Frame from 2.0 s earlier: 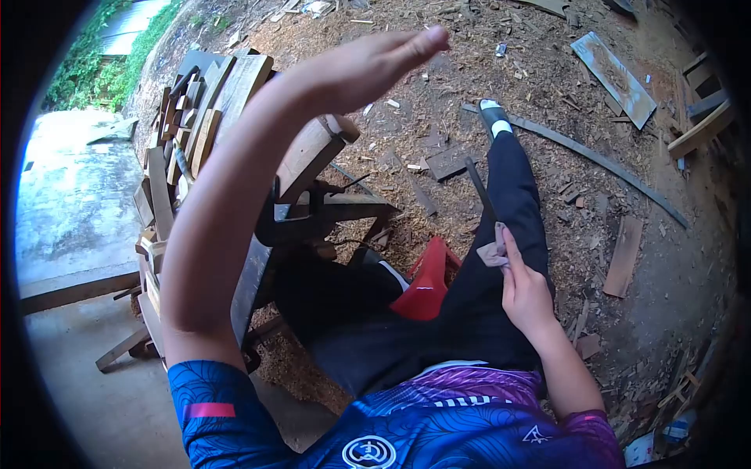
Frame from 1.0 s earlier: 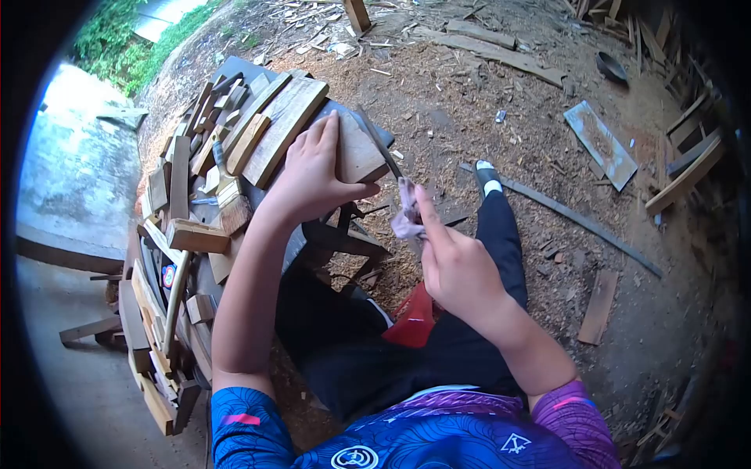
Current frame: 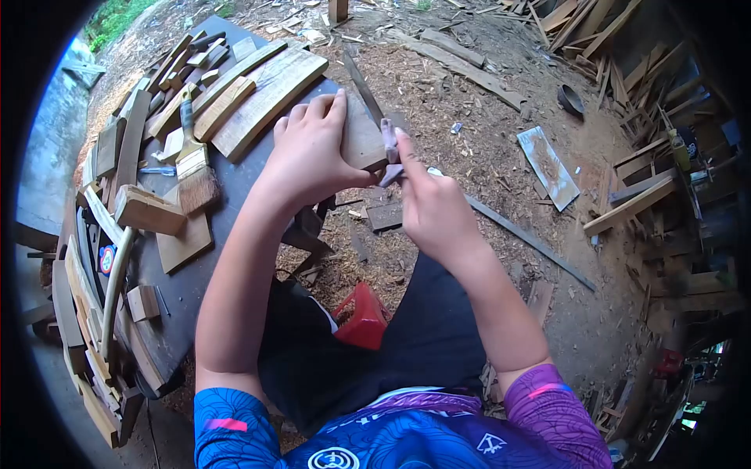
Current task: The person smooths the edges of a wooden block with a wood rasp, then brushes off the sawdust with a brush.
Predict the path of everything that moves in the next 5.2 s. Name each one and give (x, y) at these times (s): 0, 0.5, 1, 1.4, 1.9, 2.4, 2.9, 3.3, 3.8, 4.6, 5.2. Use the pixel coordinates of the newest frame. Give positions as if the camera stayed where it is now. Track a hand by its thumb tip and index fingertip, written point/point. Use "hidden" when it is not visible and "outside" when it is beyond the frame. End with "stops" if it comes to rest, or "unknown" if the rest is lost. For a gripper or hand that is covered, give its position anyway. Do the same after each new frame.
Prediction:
flat dark metal rasp blade with wrapped handle: (380, 120) (401, 167) (386, 132) (394, 146) (401, 176) (388, 129) (396, 174) (400, 172) (386, 129) (403, 171) (393, 139)
pale pink cloth rag: (391, 158) (405, 206) (392, 165) (394, 168) (407, 205) (387, 160) (403, 211) (406, 210) (393, 164) (404, 213) (398, 180)
right hand: (410, 187)/(403, 129) (423, 230)/(420, 178) (412, 208)/(412, 147) (414, 219)/(413, 162) (422, 243)/(421, 186) (406, 198)/(405, 140) (423, 242)/(420, 186) (420, 232)/(421, 175) (414, 199)/(410, 145) (426, 224)/(419, 172) (419, 207)/(413, 150)

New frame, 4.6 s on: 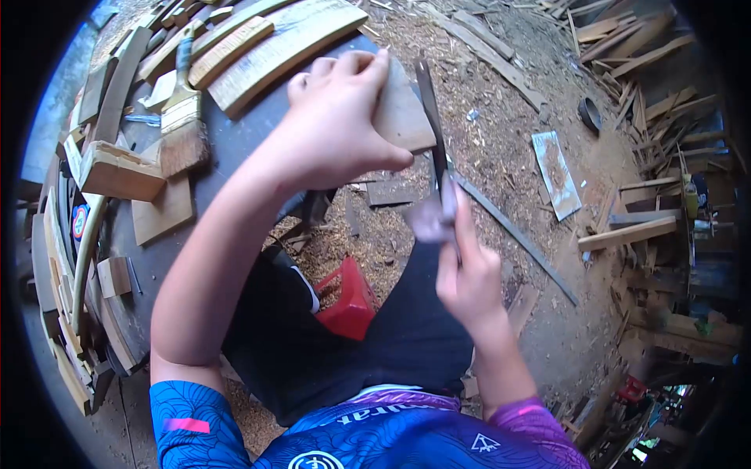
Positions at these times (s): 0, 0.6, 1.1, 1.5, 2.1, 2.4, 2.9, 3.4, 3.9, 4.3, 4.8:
flat dark metal rasp blade with wrapped handle: (441, 164) (438, 124) (436, 169) (423, 172) (419, 135) (414, 125) (409, 174) (412, 116) (428, 188) (422, 160) (430, 135)
pale pink cloth rag: (433, 215) (433, 174) (432, 210) (429, 205) (419, 164) (414, 155) (420, 201) (414, 146) (431, 222) (425, 198) (428, 166)
left hand: (396, 155)/(378, 52) (397, 154)/(376, 50) (392, 158)/(381, 53) (401, 165)/(388, 59) (407, 165)/(385, 66) (407, 164)/(390, 66) (401, 165)/(390, 59) (409, 166)/(378, 66) (398, 164)/(386, 55) (403, 164)/(385, 57) (403, 167)/(385, 64)
right hand: (453, 229)/(463, 171) (451, 210)/(460, 143) (440, 244)/(465, 187) (442, 233)/(449, 176) (434, 210)/(440, 160) (425, 199)/(434, 149) (428, 233)/(437, 188) (429, 196)/(441, 139) (439, 246)/(452, 192) (430, 225)/(448, 169) (439, 227)/(455, 164)

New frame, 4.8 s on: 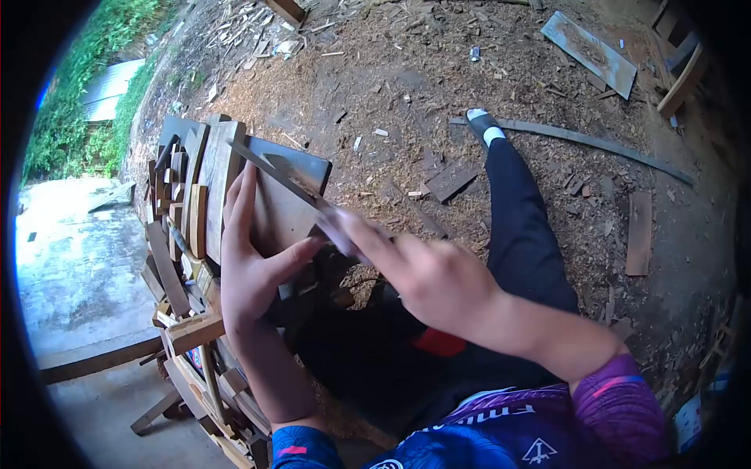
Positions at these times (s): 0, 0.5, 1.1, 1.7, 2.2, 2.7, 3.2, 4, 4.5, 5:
flat dark metal rasp blade with wrapped handle: (317, 204) (354, 226) (380, 229) (310, 170) (356, 213) (530, 227) (493, 211) (505, 198) (508, 189) (422, 227)
pale pink cloth rag: (337, 231) (382, 256) (406, 265) (346, 210) (386, 254) (534, 265) (502, 232) (508, 208) (516, 202) (455, 258)
left hand: (318, 247)/(257, 169) (317, 245)/(252, 165) (319, 245)/(251, 166) (319, 243)/(253, 167) (317, 243)/(250, 164) (317, 243)/(256, 162) (326, 227)/(311, 182) (310, 180)/(304, 175) (435, 384)/(420, 384) (312, 437)/(325, 440)
right hand: (404, 264)/(354, 212) (427, 281)/(378, 231) (437, 294)/(390, 241) (392, 249)/(339, 186) (416, 270)/(356, 214) (551, 283)/(547, 237) (514, 239)/(511, 217) (526, 208)/(513, 198) (527, 217)/(520, 208) (464, 335)/(447, 264)

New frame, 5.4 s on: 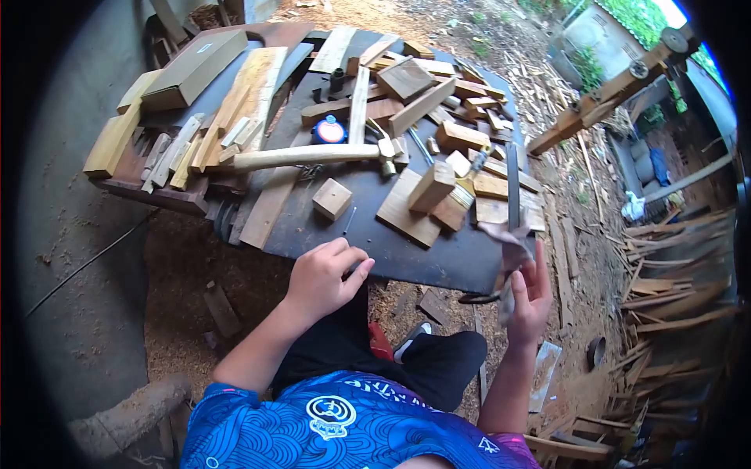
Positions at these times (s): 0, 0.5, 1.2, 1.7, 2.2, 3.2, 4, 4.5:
flat dark metal rasp blade with wrapped handle: (513, 220) (474, 195) stops
pale pink cloth rag: (509, 243) (487, 204) stops
yellow-handled paintbrush: (465, 185) (465, 185) (465, 185) (465, 185) (466, 184) (530, 277) (557, 296) (563, 324)
left hand: (370, 264)/(360, 265) (301, 188)/(300, 181) (363, 201)/(362, 198) (479, 258)/(479, 223) (470, 241)/(477, 212) (509, 349)/(526, 343) (506, 337)/(524, 330) (501, 322)/(517, 314)
right hand: (514, 275)/(534, 242) (486, 277)/(488, 259) (485, 280)/(485, 268) (488, 284)/(492, 268) (489, 285)/(491, 276) (535, 319)/(514, 289) (566, 301)/(565, 306) (573, 326)/(571, 330)

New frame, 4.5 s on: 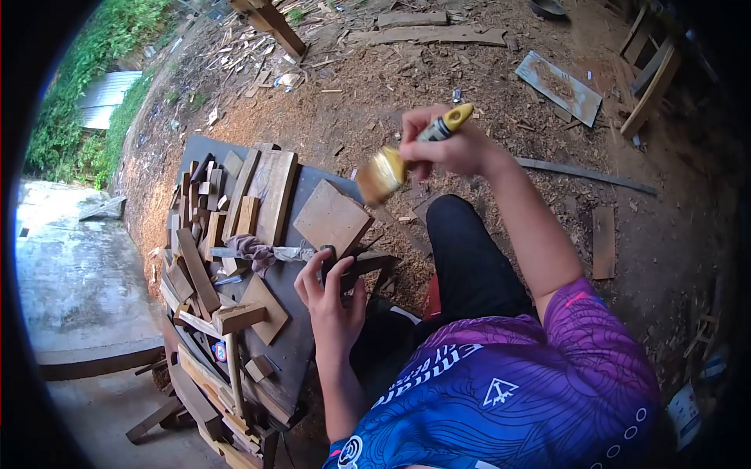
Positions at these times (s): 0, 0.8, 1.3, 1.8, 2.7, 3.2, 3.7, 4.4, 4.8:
flat dark metal rasp blade with wrapped handle: (261, 253) (261, 253) (261, 253) (261, 253) (235, 265) stops
yellow-handled paintbrush: (405, 156) (417, 161) (394, 179) (325, 172) (269, 320) (255, 286) (284, 233) (367, 188) (416, 159)
left hand: (357, 282)/(349, 262) (357, 277)/(351, 258) (341, 283)/(346, 256) (339, 284)/(312, 261) (315, 318)/(273, 310) (323, 322)/(277, 309) (327, 322)/(284, 305) (326, 319)/(284, 303) (325, 316)/(290, 302)
right hand: (400, 151)/(409, 152) (427, 142)/(433, 151) (381, 175)/(397, 177) (323, 160)/(338, 163) (277, 325)/(268, 319) (258, 289)/(254, 288) (265, 225)/(282, 225) (333, 161)/(354, 167) (397, 126)/(413, 135)

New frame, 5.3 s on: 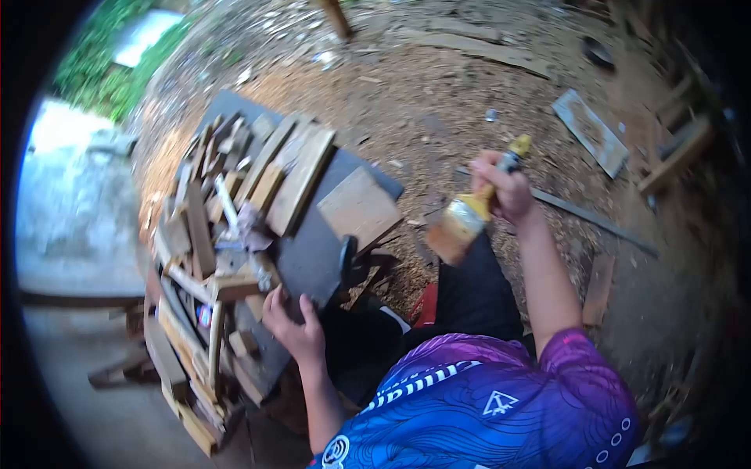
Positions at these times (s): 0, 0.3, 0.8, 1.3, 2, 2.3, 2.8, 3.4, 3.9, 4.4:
flat dark metal rasp blade with wrapped handle: (239, 230) (239, 230) (240, 232) (240, 229) (254, 248) (337, 189) (384, 183) (336, 164) (337, 142) (285, 192)
pale pink cloth rag: (251, 226) (251, 226) (251, 226) (246, 231) (237, 239) (222, 257) (243, 221) (277, 259) (305, 291) (296, 281)
yellow-handled paintbrush: (476, 203) (446, 225) (275, 220) (259, 216) (266, 219) stops
left hand: (302, 298)/(280, 287) (292, 297)/(288, 295) (275, 297)/(268, 296) (273, 286)/(270, 291) (281, 307)/(275, 310) (332, 314)/(317, 314) (244, 220)/(230, 223) (254, 257)/(246, 242) (310, 297)/(291, 255) (274, 270)/(290, 259)
right hand: (478, 166)/(489, 181) (461, 166)/(453, 193) (252, 185)/(268, 198) (249, 247)/(237, 241) (246, 259)/(249, 239) (304, 271)/(295, 265) (385, 246)/(379, 224) (343, 249)/(326, 216) (330, 256)/(326, 235) (345, 255)/(335, 248)

